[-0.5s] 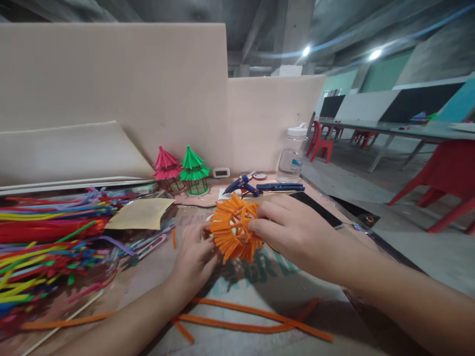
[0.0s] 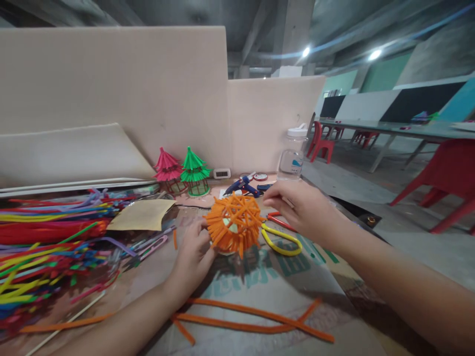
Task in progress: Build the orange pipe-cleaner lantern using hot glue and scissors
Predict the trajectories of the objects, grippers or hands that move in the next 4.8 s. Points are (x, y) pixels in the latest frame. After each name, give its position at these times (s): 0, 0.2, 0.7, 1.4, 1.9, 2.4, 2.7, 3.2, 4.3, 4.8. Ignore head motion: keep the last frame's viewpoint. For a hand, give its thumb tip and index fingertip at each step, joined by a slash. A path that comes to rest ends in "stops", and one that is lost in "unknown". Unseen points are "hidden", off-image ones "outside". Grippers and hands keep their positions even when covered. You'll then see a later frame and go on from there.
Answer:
scissors with red and yellow handles: (270, 227) (270, 227) (270, 227) (270, 227) (270, 227) (270, 227) (270, 227) (270, 227) (281, 201) (288, 201)
right hand: (266, 199)/(266, 207) (266, 192)/(269, 205) (256, 206)/(252, 206) (259, 219)/(260, 227) (260, 202)/(259, 211) (254, 216)/(249, 214) (256, 217)/(251, 221) (259, 205)/(256, 206) (274, 210)/(272, 197) (271, 206)/(277, 193)

